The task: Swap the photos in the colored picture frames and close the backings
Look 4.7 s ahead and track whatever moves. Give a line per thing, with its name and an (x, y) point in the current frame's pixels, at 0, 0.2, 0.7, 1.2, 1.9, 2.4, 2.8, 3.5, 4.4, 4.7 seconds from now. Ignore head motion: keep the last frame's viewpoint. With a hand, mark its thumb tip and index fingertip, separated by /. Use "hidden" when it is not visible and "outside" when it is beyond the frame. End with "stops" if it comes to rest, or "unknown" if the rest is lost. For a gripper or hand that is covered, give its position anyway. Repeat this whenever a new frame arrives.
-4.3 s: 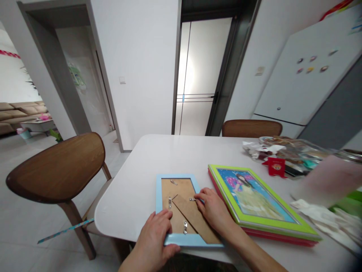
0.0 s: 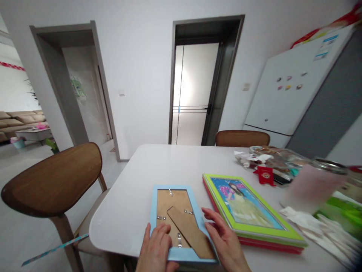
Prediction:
light blue picture frame: (178, 220) (180, 203) (242, 191) (246, 198) (165, 168) (162, 167) (162, 167) (163, 168) (185, 237) (174, 231)
brown backing board with stand: (178, 220) (178, 195) hidden hidden hidden hidden hidden hidden (184, 236) (173, 228)
pink portrait photo: hidden hidden (242, 189) (246, 197) (165, 166) (163, 166) (163, 166) (162, 167) hidden hidden
lime green picture frame: (245, 204) (245, 204) (245, 204) (245, 204) (166, 184) (163, 169) stops
red picture frame: (260, 244) (260, 244) (260, 244) (260, 244) (167, 189) (164, 187) stops
left hand: (173, 264)/(174, 248) (183, 234)/(177, 233) (233, 213)/(221, 198) (239, 228)/(226, 205) (156, 183)/(153, 175) (168, 175)/(154, 158) (179, 177)/(170, 161) (159, 181)/(164, 193) unknown
right hand: (206, 222)/(202, 209) (199, 221)/(191, 213) (262, 192)/(256, 179) (278, 208)/(269, 205) (180, 170)/(178, 168) (181, 171)/(186, 151) (184, 172)/(180, 160) (167, 180)/(168, 178) (203, 219)/(193, 209) (193, 220)/(190, 205)

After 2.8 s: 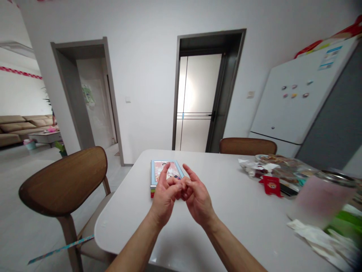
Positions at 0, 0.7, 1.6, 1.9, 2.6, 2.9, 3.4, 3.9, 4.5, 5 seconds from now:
light blue picture frame: (166, 173) (166, 173) (187, 242) (176, 236) (177, 233) stops
brown backing board with stand: hidden hidden (185, 238) (175, 232) (176, 230) (176, 230) (176, 232) (173, 229) (175, 230) (177, 228)
left hand: (182, 182)/(173, 166) (162, 185)/(167, 198) unknown
right hand: (187, 178)/(183, 166) (171, 185)/(171, 183) (205, 224)/(195, 215) (195, 226)/(193, 212) (194, 224)/(189, 215) (192, 219)/(188, 215) (172, 204)/(168, 202) (162, 229)/(161, 230) (170, 226)/(164, 222) (181, 256)/(176, 243)

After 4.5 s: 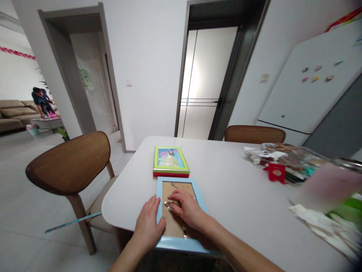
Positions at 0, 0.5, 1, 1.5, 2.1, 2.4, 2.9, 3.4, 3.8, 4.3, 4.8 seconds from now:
light blue picture frame: (181, 211) (182, 212) (188, 217) (189, 214) (206, 216) (207, 212) (202, 216) (203, 216) (203, 214) stops
brown backing board with stand: (180, 210) (182, 208) (186, 204) (140, 207) stops
pink portrait photo: hidden hidden hidden (189, 211) (204, 208) (192, 196) (168, 209) (169, 208) (169, 189) (213, 212) (203, 209)
left hand: (160, 217)/(160, 198) (161, 217)/(161, 199) (172, 208)/(168, 199) (128, 201)/(127, 205) (188, 225)/(181, 196) (189, 215)/(192, 192) (151, 223)/(150, 212) (168, 245)/(176, 219) (163, 210)/(167, 196) (189, 227)/(184, 205) (194, 242)/(200, 228)
right hand: (174, 206)/(169, 203) (185, 232)/(179, 221) (195, 216)/(187, 200) (208, 205)/(205, 191) (217, 200)/(219, 183) (218, 198)/(220, 183) (220, 204)/(219, 195) (217, 205)/(216, 195) (208, 203)/(204, 194) (220, 198)/(213, 188) (211, 198)/(208, 192)

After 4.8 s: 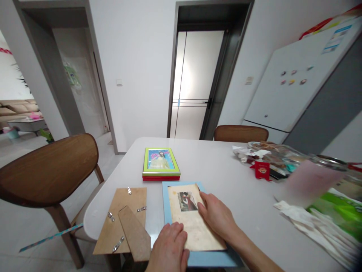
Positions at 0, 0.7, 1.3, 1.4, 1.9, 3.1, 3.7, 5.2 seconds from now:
light blue picture frame: (191, 221) (191, 221) (191, 221) (191, 221) (187, 218) (185, 218) stops
brown backing board with stand: (125, 220) (126, 217) (191, 217) (195, 216) (188, 215) (185, 216) (185, 214) (183, 218)
left hand: (184, 252)/(189, 235) (113, 243)/(121, 220) (189, 244)/(192, 231) (195, 245)/(198, 233) (184, 257)/(187, 241) (181, 271)/(179, 248) (180, 270)/(180, 245) outside/(180, 248)
right hand: (201, 201)/(198, 195) (145, 245)/(146, 220) (223, 250)/(207, 224) (231, 252)/(213, 226) (214, 253)/(201, 226) (202, 211)/(196, 212) (196, 257)/(184, 249) (177, 188)/(178, 191)

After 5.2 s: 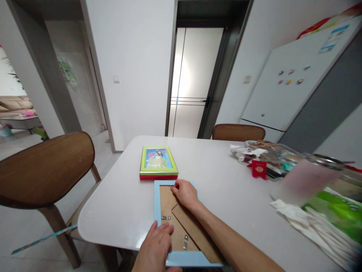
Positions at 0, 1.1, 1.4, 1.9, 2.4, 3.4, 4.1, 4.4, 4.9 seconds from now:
light blue picture frame: (181, 220) (211, 204) (229, 199) (231, 200) stops
pink portrait photo: hidden (216, 203) (229, 197) (231, 198) stops
lime green picture frame: (158, 160) (158, 160) (158, 160) (158, 160) (157, 159) (171, 225) (169, 223) stops
brown backing board with stand: hidden hidden hidden hidden hidden (171, 225) (167, 221) (166, 223) (164, 222)
left hand: outside/(177, 249) (217, 242)/(196, 212) (220, 224)/(204, 196) (218, 226)/(212, 204) (160, 187)/(155, 183) outside/(201, 245) (149, 224)/(147, 202) (146, 226)/(147, 201) (143, 227)/(147, 203)

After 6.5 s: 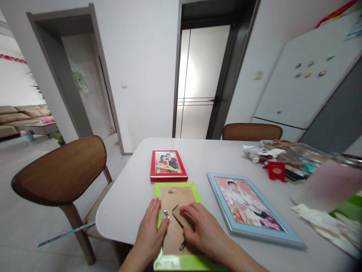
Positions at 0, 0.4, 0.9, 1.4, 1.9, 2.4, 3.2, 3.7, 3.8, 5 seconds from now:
lime green picture frame: (181, 224) (185, 227) (184, 223) (190, 222) (190, 220) (190, 221) (187, 224) stops
blue photo of girl in dress: hidden (187, 199) (183, 221) (187, 216) (153, 211) (155, 216) (158, 213) (174, 207) (180, 210) (186, 215)
brown backing board with stand: (180, 220) (163, 213) (129, 220) (124, 222) (124, 222) (124, 222) (124, 222) (124, 222) (124, 222) (128, 220)
left hand: (163, 218)/(160, 200) (149, 202)/(150, 202) (119, 210)/(119, 208) (198, 246)/(188, 206) (139, 226)/(139, 209) (132, 233)/(135, 222) (154, 242)/(163, 213) (166, 210)/(164, 198) (169, 210)/(163, 196) (115, 250)/(127, 219)
right hand: (188, 228)/(179, 215) (183, 214)/(179, 200) (203, 210)/(199, 192) (201, 203)/(203, 184) (207, 206)/(205, 191) (205, 208)/(203, 199) (169, 204)/(171, 184) (192, 201)/(186, 192) (199, 202)/(191, 191) (178, 212)/(175, 197)

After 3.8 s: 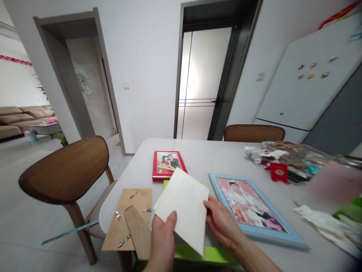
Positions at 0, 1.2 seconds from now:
blue photo of girl in dress: (183, 209) (188, 215)
left hand: (172, 209)/(166, 196) (119, 248)/(130, 218)
right hand: (201, 202)/(194, 191) (181, 211)/(177, 197)

